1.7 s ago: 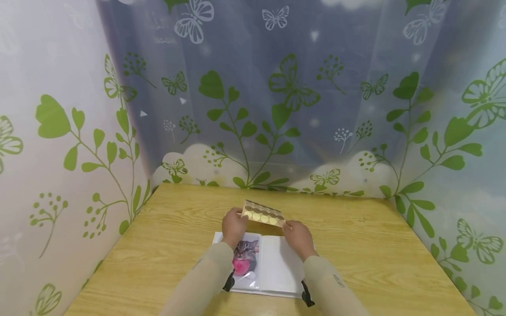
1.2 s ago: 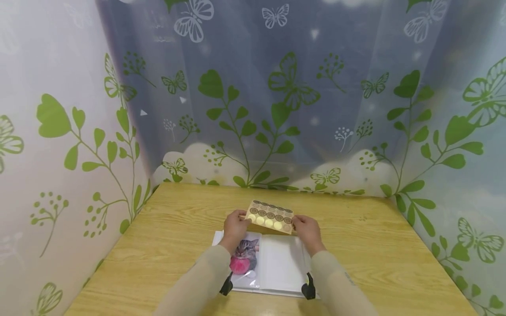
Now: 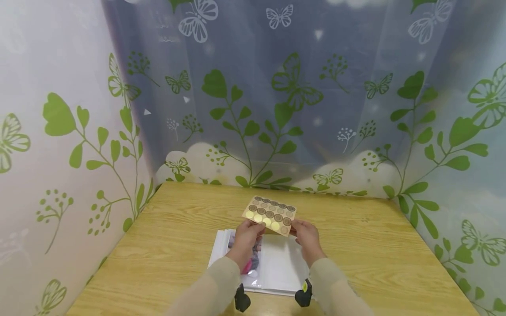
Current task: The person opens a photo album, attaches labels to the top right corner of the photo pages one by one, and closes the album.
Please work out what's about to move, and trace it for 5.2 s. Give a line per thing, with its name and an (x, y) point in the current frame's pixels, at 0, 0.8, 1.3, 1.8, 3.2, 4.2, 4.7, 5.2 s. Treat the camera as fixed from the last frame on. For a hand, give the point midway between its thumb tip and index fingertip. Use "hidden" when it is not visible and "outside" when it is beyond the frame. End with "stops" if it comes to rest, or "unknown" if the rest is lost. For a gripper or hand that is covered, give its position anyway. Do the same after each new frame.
sheet of round gold stickers: (270, 216) (267, 221) (266, 220) (267, 222) (258, 216) stops
left hand: (264, 221) (274, 226) stops
right hand: (290, 218) (287, 220) (287, 221) (288, 222) (274, 228) stops

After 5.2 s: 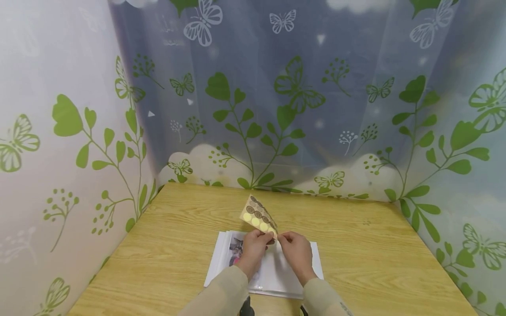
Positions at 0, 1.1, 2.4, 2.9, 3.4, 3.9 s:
sheet of round gold stickers: (258, 217) (243, 217) (250, 216) stops
left hand: (273, 229) (255, 219) (255, 223) (254, 241) (248, 255) (245, 258)
right hand: (278, 233) (288, 231) (285, 234) (283, 234) (279, 233) (274, 230)

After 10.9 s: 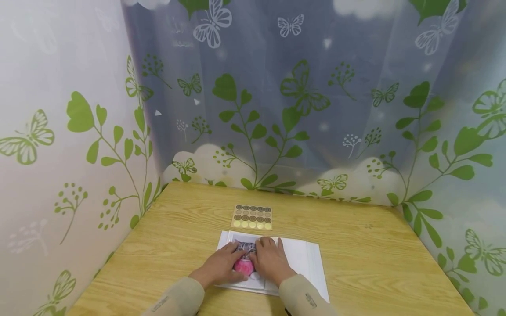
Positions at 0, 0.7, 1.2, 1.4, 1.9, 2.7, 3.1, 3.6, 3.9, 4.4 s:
right hand: (253, 242) (257, 244) (258, 243) (258, 243) (263, 245) (303, 243) (315, 247) (311, 252) (306, 252) (303, 254)

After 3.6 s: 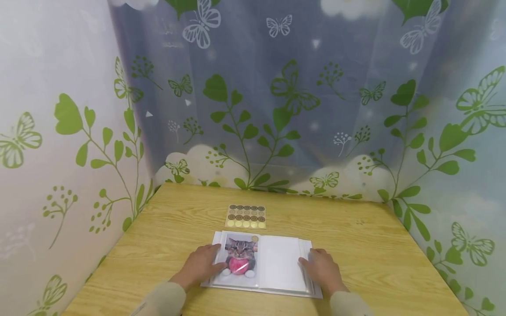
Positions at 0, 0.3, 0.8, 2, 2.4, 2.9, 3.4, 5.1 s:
left hand: (224, 250) (226, 249) (224, 248) (218, 246) (219, 247) (219, 249) (219, 249) (217, 240)

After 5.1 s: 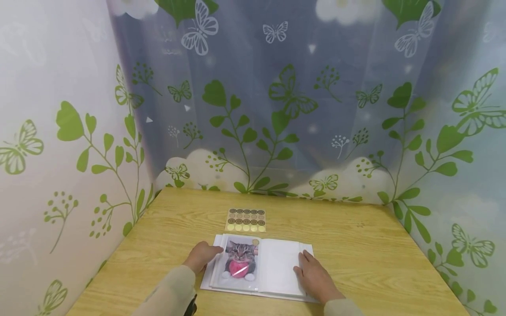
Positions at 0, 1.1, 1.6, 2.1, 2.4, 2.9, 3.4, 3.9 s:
white photo album: (259, 267) (255, 264) (253, 263) (261, 262) (268, 263) (275, 263) (280, 262) (285, 267)
left hand: (217, 244) (217, 242) (222, 233) (239, 228) (251, 227) (272, 231) (278, 249) (284, 260)
right hand: (296, 254) (290, 254) (287, 254) (287, 253) (288, 254) (294, 254) (310, 249) (314, 249)

